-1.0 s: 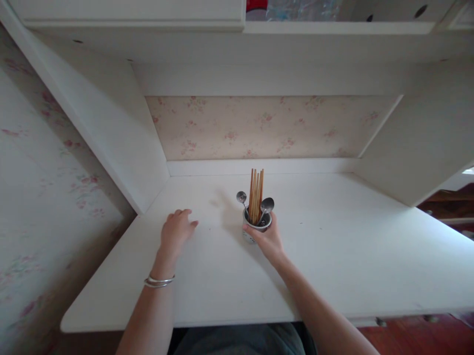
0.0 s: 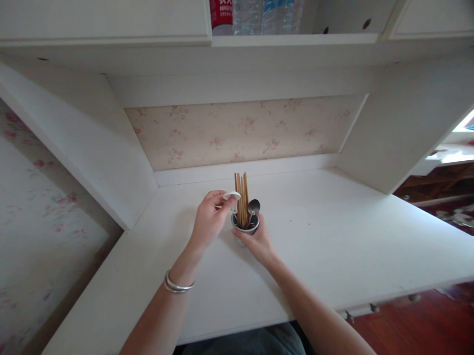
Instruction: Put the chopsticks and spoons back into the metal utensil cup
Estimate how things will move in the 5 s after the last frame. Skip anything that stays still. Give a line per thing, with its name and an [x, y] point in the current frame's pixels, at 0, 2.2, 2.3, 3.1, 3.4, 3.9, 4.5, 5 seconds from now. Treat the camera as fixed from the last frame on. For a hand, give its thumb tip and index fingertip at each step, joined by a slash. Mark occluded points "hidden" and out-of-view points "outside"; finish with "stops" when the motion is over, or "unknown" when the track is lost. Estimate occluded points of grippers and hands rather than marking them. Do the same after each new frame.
perforated metal utensil cup: [245, 229] [307, 194] stops
white ceramic soup spoon: [231, 196] [312, 186] stops
large metal spoon: [253, 209] [319, 179] stops
bunch of wooden chopsticks: [242, 199] [312, 170] stops
left hand: [234, 198]/[235, 201] [243, 238]/[243, 239] [243, 237]/[243, 238] [235, 235]/[236, 237] [234, 236]/[235, 236] stops
right hand: [234, 230]/[247, 212] [298, 196]/[319, 189] [303, 197]/[328, 191] [224, 227]/[225, 238] stops

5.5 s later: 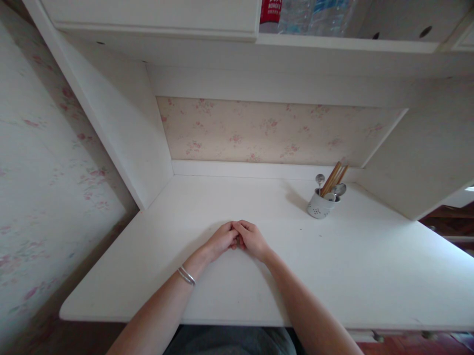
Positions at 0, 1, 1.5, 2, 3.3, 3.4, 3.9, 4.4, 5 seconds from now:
right hand: [234, 222]/[233, 233] [233, 221]/[232, 232] [233, 221]/[233, 232] [234, 221]/[233, 232] [234, 220]/[232, 233] [234, 220]/[232, 233] [233, 220]/[232, 233] [233, 220]/[231, 232] [246, 214]/[243, 220]

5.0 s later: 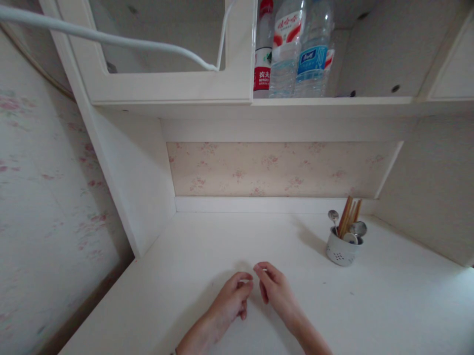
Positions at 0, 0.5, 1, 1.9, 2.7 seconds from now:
perforated metal utensil cup: [343, 249] [343, 249] [346, 246] [251, 319] [260, 313]
white ceramic soup spoon: [350, 239] [350, 239] [351, 239] [237, 272] [233, 283]
bunch of wooden chopsticks: [349, 218] [349, 218] [350, 219] [225, 264] [221, 272]
left hand: [253, 282]/[254, 279] [254, 285]/[255, 282] [255, 285]/[255, 283] [226, 253]/[241, 265] [230, 260]/[233, 262]
right hand: [255, 265]/[252, 273] [337, 248]/[381, 256] [327, 244]/[355, 241] [251, 297]/[244, 308] [263, 282]/[248, 307]

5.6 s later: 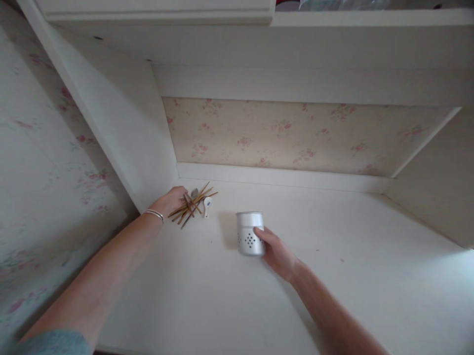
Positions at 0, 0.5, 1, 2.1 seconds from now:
perforated metal utensil cup: [251, 234] [235, 186] hidden [229, 187]
right hand: [255, 229]/[247, 227] [228, 190]/[242, 183] unknown

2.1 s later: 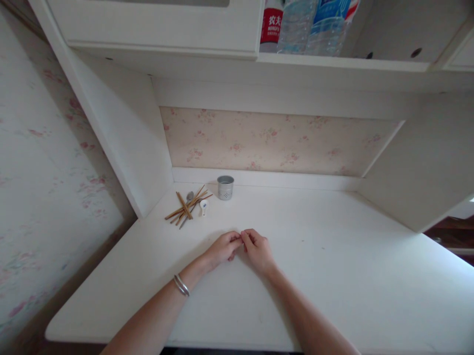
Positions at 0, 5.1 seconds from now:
left hand: [245, 239]/[243, 245] [207, 213]/[203, 205]
right hand: [242, 233]/[240, 239] [245, 244]/[240, 245]

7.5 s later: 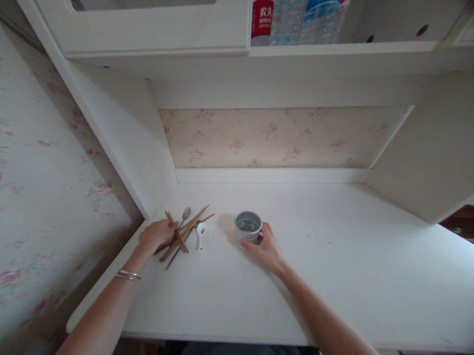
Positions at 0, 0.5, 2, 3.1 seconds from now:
single wooden chopstick: [178, 233] [180, 233] [243, 194] [246, 206]
left hand: [179, 221]/[170, 231] [184, 223]/[178, 234] [247, 192]/[245, 196] [250, 212]/[251, 212]

